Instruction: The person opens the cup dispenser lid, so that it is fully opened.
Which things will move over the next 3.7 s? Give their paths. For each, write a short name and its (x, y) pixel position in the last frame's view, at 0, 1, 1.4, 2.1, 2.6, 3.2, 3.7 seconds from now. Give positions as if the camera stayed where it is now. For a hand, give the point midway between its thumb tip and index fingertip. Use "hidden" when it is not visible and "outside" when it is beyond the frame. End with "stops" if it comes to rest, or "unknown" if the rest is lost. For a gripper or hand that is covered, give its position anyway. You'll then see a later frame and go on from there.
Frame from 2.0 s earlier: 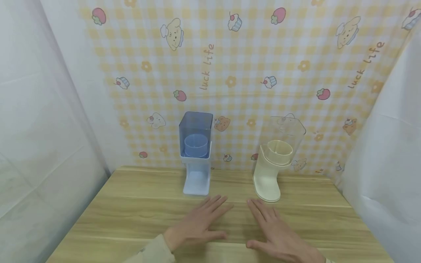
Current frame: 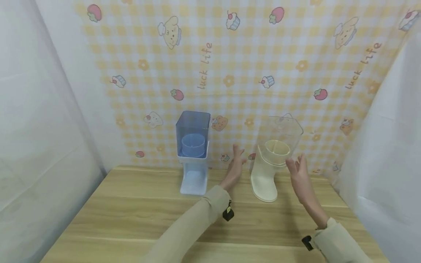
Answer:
cream cup dispenser body: (268, 169) (268, 170) (269, 171) (268, 174) (265, 179) (264, 186) (261, 193)
clear dispenser lid: (280, 139) (281, 139) (282, 139) (282, 143) (280, 147) (275, 154) (273, 160)
left hand: (237, 148) (253, 146) (254, 149) (254, 152) (251, 158) (249, 167) (244, 178)
right hand: (297, 155) (285, 139) (286, 133) (286, 136) (283, 141) (280, 148) (277, 154)

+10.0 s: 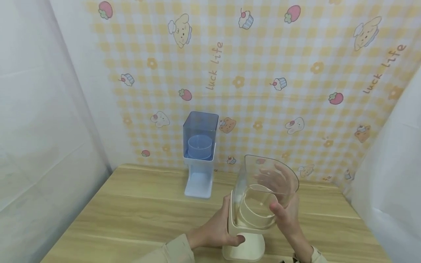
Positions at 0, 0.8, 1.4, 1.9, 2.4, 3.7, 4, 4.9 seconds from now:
clear dispenser lid: (266, 188) (264, 189) (262, 188) (266, 189) (269, 191) (265, 186) (266, 185) (285, 170)
right hand: (271, 181) (268, 181) (267, 180) (272, 181) (275, 186) (271, 178) (273, 174) (296, 158)

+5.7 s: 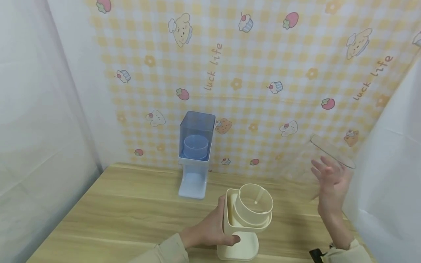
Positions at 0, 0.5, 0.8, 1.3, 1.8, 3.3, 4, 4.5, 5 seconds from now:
clear dispenser lid: (316, 167) (323, 172) (321, 178) (315, 185) (310, 187) (313, 192) stops
left hand: (235, 218) (235, 218) (235, 218) (235, 218) (235, 218) (236, 217) (210, 224) (225, 225) (220, 206)
right hand: (332, 161) (328, 170) (328, 176) (320, 183) (316, 184) (322, 191) (259, 174) (247, 181) (255, 188)

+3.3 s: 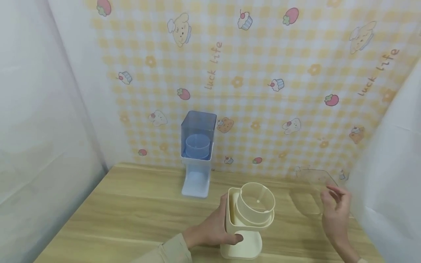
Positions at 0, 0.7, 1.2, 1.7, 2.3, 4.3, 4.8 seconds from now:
cream cup dispenser body: (247, 221) (249, 223) (250, 224) (248, 225) (247, 223) (273, 188) (274, 180)
left hand: (238, 216) (211, 223) (226, 224) (222, 205) (226, 186) (265, 160) (263, 153)
right hand: (326, 190) (261, 173) (248, 180) (256, 187) (264, 194) (290, 167) unknown

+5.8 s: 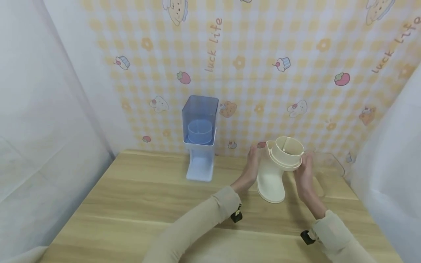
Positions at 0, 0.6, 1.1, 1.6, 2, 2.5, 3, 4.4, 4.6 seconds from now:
blue cup dispenser with tinted lid: (200, 138) (200, 138) (200, 138) (200, 138) (200, 138) (200, 138) (199, 139) (201, 156) (202, 160)
left hand: (255, 147) (227, 167) (205, 179) (188, 169) (170, 156) (169, 139) (181, 133) (182, 153) (179, 157)
right hand: (299, 151) (301, 172) (282, 187) (253, 171) (237, 155) (223, 138) (216, 135) (219, 150) (221, 154)

